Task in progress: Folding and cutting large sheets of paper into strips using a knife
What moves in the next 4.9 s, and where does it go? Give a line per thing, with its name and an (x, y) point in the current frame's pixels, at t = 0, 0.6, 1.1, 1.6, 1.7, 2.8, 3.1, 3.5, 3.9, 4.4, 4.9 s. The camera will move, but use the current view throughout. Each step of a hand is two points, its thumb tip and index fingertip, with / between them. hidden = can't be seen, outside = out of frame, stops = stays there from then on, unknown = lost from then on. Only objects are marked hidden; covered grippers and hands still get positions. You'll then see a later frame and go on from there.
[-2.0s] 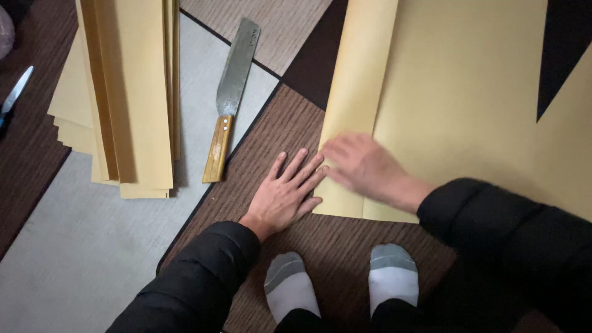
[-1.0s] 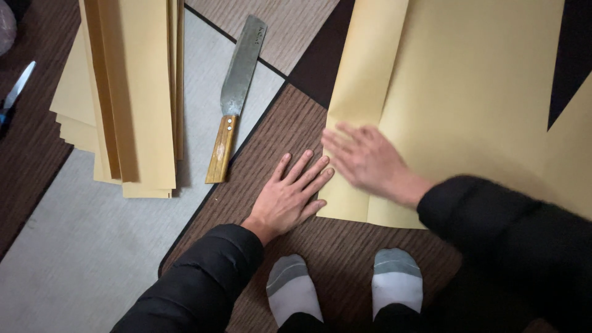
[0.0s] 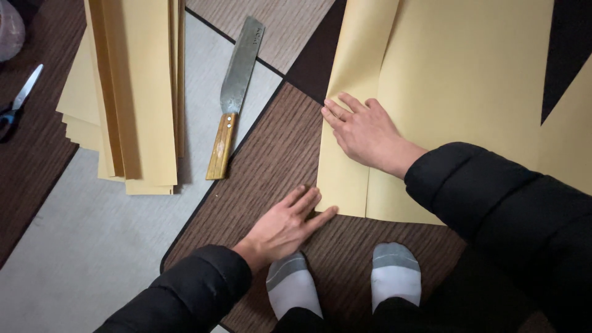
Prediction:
large yellow paper sheet with folded edge: (442, 70) (449, 58) (438, 53) (438, 57) (436, 55) (436, 49) (431, 46) (436, 48) (438, 57) stops
left hand: (307, 224)/(333, 205) (322, 183)/(330, 158) (319, 187)/(325, 146) (309, 183)/(319, 146) (308, 184)/(317, 147) (307, 187)/(315, 151) (322, 104)/(325, 68) (321, 109)/(326, 73) (321, 120)/(327, 84) stops
right hand: (338, 131)/(326, 111) (333, 141)/(325, 113) (330, 116)/(321, 97) (322, 134)/(316, 111) (319, 145)/(313, 120) (329, 59)/(324, 37) (325, 57)/(320, 34) (323, 82)/(318, 54) (330, 66)/(322, 41) (340, 21)/(332, 1) (332, 30)/outside

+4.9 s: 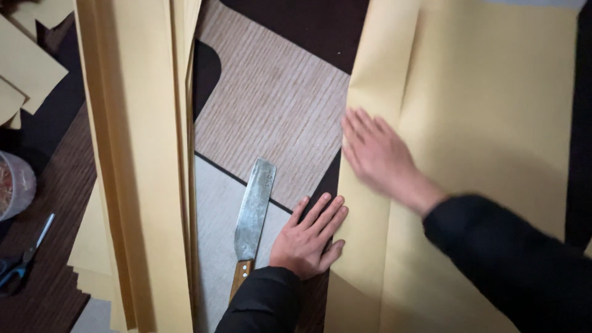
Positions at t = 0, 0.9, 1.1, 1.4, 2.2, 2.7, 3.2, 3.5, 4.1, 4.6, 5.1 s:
large yellow paper sheet with folded edge: (458, 180) (459, 173) (459, 171) (458, 173) (459, 166) (458, 160) (460, 170) (454, 169) (446, 183) (452, 182) (459, 187)
left hand: (341, 243)/(344, 205) (343, 245)/(346, 207) (343, 242)/(346, 205) (344, 242)/(346, 204) (347, 244)/(347, 206) (346, 241)/(348, 203) (348, 244)/(351, 205) (349, 244)/(350, 203) (342, 242)/(342, 206) (344, 256)/(345, 227) outside/(343, 296)
right hand: (344, 147)/(346, 116) (348, 100)/(351, 70) (348, 82)/(352, 55) (335, 112)/(349, 79) (341, 65)/(354, 43) (344, 34)/(354, 14) (356, 24)/(365, 6) (345, 47)/(360, 19) (311, 172)/(331, 137) (325, 214)/(340, 176) (348, 222)/(351, 185)

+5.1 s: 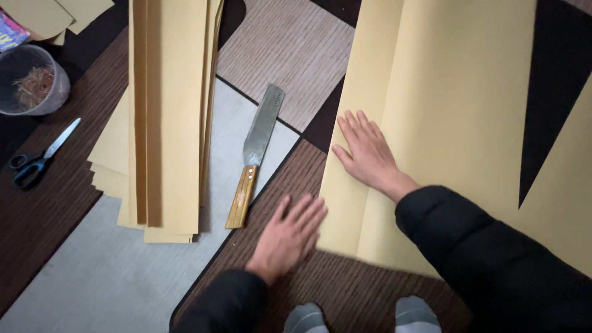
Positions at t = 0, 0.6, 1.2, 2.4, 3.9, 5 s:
knife with wooden handle: (255, 154) (255, 154) (261, 182) (286, 260) (282, 260) (284, 240)
left hand: (320, 238)/(324, 208) (309, 256)/(316, 226) (261, 214)/(244, 192) (280, 295)/(268, 274) (278, 295)/(264, 275) (279, 273)/(267, 253)
right hand: (336, 147)/(343, 118) (332, 158)/(340, 126) (331, 157)/(332, 131) (329, 159)/(333, 128) stops

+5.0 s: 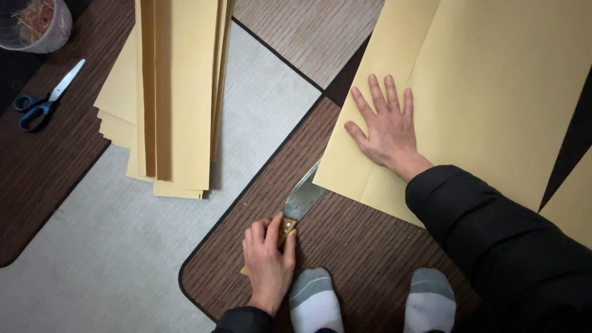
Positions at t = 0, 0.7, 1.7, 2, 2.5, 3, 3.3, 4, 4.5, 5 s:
knife with wooden handle: (299, 203) (296, 208) (299, 192) (298, 195) (301, 186) (305, 169) (306, 156) (303, 154) (303, 154) (306, 162)
large yellow paper sheet with folded edge: (467, 81) (465, 80) (463, 81) (462, 77) (463, 77) (464, 77) (463, 74) (473, 64) stops
left hand: (292, 234)/(280, 214) (289, 242)/(277, 221) (291, 223)/(279, 203) (292, 227)/(279, 207) (294, 216)/(281, 197) (297, 199)/(284, 180) (300, 185)/(288, 168) (337, 202)/(336, 179) (320, 189)/(317, 165) (297, 193)/(284, 174)
right hand: (348, 124)/(356, 89) (342, 143)/(355, 104) (340, 147)/(356, 106) (339, 153)/(353, 111) (339, 154)/(354, 110) (337, 154)/(353, 109) (334, 154)/(350, 109) (351, 72)/(361, 34) (362, 37)/(373, 0) (362, 37)/outside

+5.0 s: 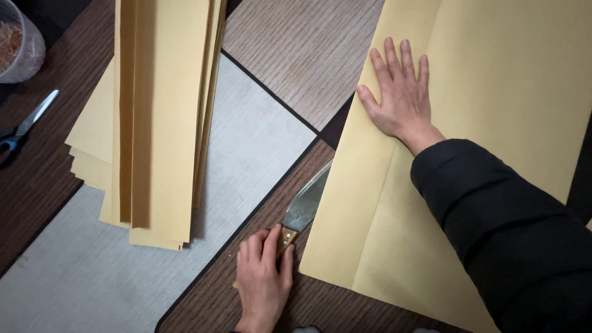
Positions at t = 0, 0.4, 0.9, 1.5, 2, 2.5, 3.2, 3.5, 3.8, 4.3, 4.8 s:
knife with wooden handle: (301, 213) (300, 210) (304, 197) (308, 172) (314, 157) (316, 135) (323, 132) (324, 127) (326, 118) (330, 95) (335, 70)
large yellow paper sheet with folded edge: (470, 125) (468, 126) (469, 126) (468, 126) (471, 124) (472, 123) (469, 122) (470, 121) (467, 121) (467, 119) (466, 113)
left hand: (291, 249)/(277, 227) (290, 247)/(277, 224) (295, 232)/(282, 210) (298, 207)/(286, 186) (302, 189)/(292, 168) (305, 167)/(296, 144) (312, 164)/(302, 142) (313, 158)/(304, 136) (318, 148)/(307, 128) (321, 126)/(310, 106) (327, 103)/(315, 82)
right hand: (361, 89)/(377, 50) (364, 87)/(376, 50) (367, 83)/(377, 49) (368, 82)/(377, 48) (370, 82)/(379, 47) (369, 80)/(385, 41) (367, 81)/(389, 38) stops

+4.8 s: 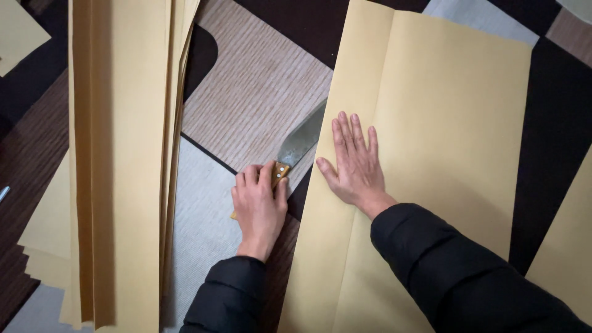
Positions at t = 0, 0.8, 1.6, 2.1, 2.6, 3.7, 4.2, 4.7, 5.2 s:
knife with wooden handle: (293, 150) (301, 142) (308, 115) (312, 91) (316, 92) (324, 61) (327, 48) (297, 78) (270, 194)
large yellow paper sheet with folded edge: (413, 187) (414, 186) (418, 182) (417, 179) (417, 178) (416, 174) (416, 177) (420, 170) (430, 201)
left hand: (287, 183)/(274, 165) (295, 176)/(283, 157) (302, 146)/(290, 128) (306, 123)/(294, 105) (312, 125)/(300, 107) (318, 94)/(307, 75) (320, 80)/(309, 61) (294, 113)/(280, 96) (265, 258)/(248, 228)
right hand: (319, 160)/(335, 121) (320, 160)/(336, 121) (322, 161)/(338, 122) (322, 160)/(338, 121) (324, 160)/(338, 121) (323, 163)/(338, 123) (323, 166)/(338, 127) (324, 162)/(337, 124) (340, 184)/(345, 164)

